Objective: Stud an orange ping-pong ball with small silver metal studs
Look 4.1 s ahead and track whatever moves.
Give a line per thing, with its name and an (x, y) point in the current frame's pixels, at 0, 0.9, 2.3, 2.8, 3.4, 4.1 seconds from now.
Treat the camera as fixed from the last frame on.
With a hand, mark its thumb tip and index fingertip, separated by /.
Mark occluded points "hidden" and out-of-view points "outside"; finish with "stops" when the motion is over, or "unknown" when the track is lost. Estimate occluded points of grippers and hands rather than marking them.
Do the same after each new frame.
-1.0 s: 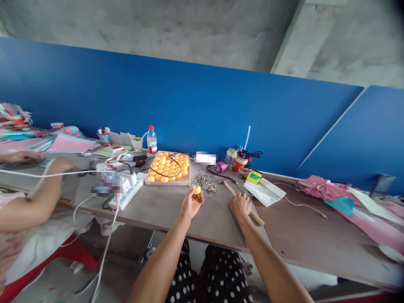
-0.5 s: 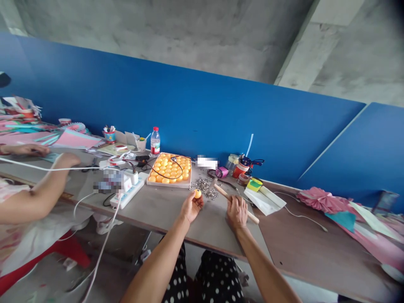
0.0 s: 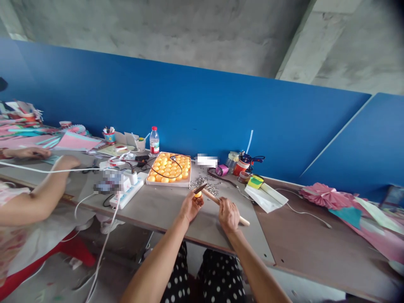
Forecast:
right hand: (223, 201)/(220, 199) (225, 202)/(223, 202) (222, 203)/(223, 206) (222, 203)/(223, 203) (221, 217)/(219, 213) (221, 218)/(217, 220)

